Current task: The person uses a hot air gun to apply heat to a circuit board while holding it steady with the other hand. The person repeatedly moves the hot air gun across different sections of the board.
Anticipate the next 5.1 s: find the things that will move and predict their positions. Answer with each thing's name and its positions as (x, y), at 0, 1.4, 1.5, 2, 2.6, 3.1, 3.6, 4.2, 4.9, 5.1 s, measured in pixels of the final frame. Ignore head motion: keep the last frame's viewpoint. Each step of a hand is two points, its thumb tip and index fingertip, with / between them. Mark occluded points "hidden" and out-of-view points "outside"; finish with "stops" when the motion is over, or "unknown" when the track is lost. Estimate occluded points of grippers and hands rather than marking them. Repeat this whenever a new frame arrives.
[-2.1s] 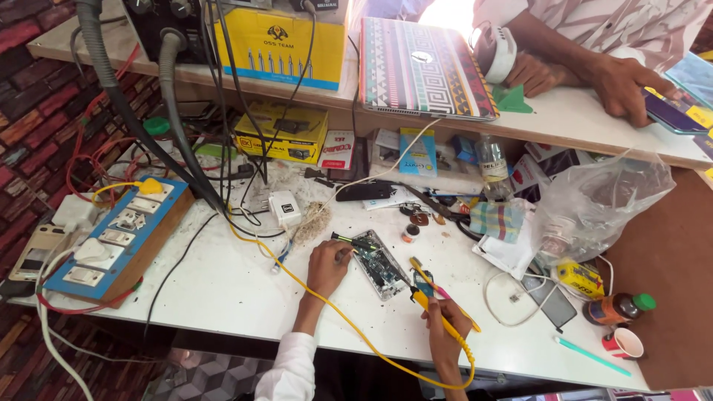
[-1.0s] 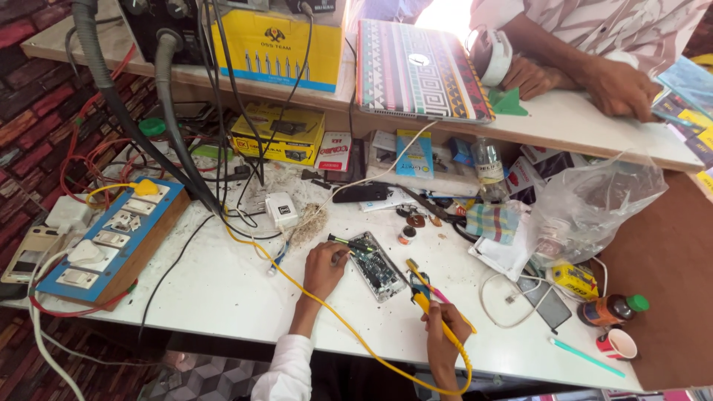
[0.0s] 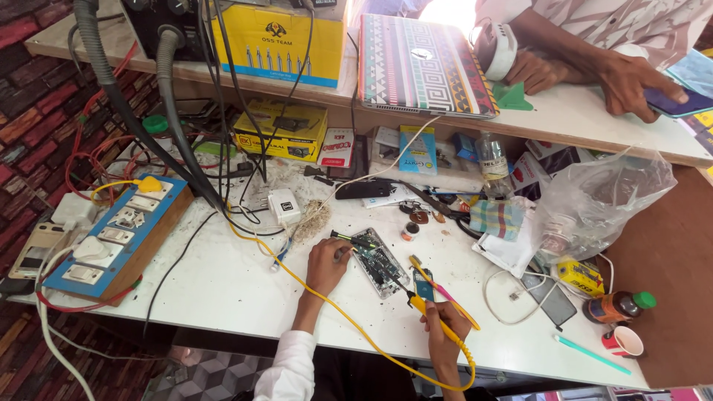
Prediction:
yellow soldering iron: (426, 309) (424, 267) (424, 268) (424, 270) (425, 274) (435, 285) (433, 299) stops
right hand: (429, 303)/(426, 313) (424, 261)/(422, 273) (423, 261)/(421, 273) (423, 267)/(422, 278) (424, 269)/(422, 278) (441, 279)/(433, 289) (440, 294)/(431, 302) (437, 298)/(428, 306) stops

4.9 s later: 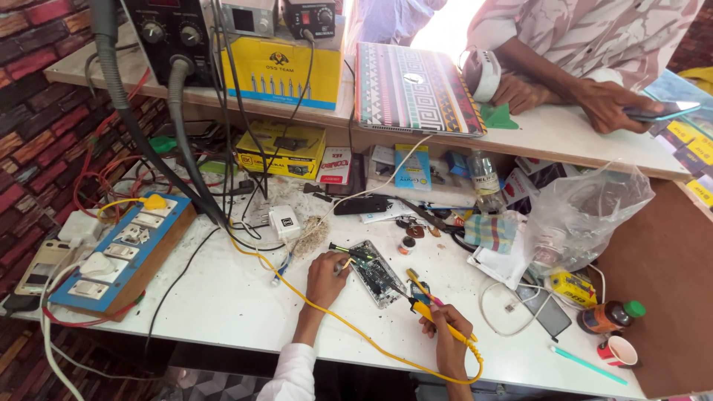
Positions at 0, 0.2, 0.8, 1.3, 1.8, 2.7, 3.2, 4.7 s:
yellow soldering iron: (429, 313) (429, 314) (427, 313) (429, 314) (428, 313) (422, 314) (420, 289) (423, 313)
right hand: (435, 307)/(427, 317) (436, 307)/(427, 317) (436, 306)/(427, 317) (435, 307)/(427, 316) (435, 308)/(427, 316) (426, 307)/(423, 321) (420, 283)/(419, 292) (426, 308)/(421, 319)

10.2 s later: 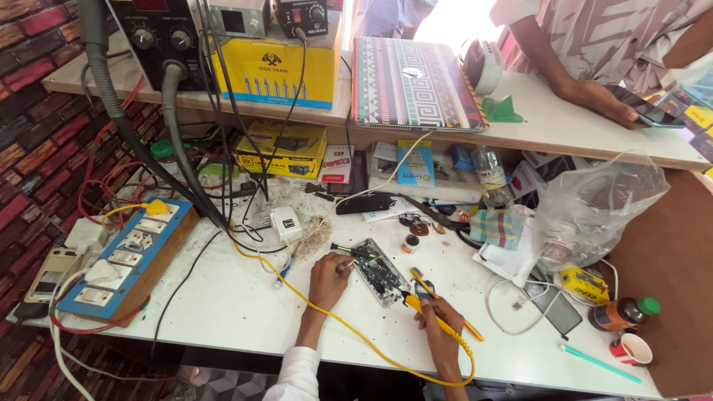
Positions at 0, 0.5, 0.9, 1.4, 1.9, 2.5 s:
right hand: (424, 303)/(419, 310) (424, 302)/(417, 312) (443, 302)/(433, 305) (439, 312)/(433, 320) (428, 310)/(424, 320) (427, 310)/(423, 319)

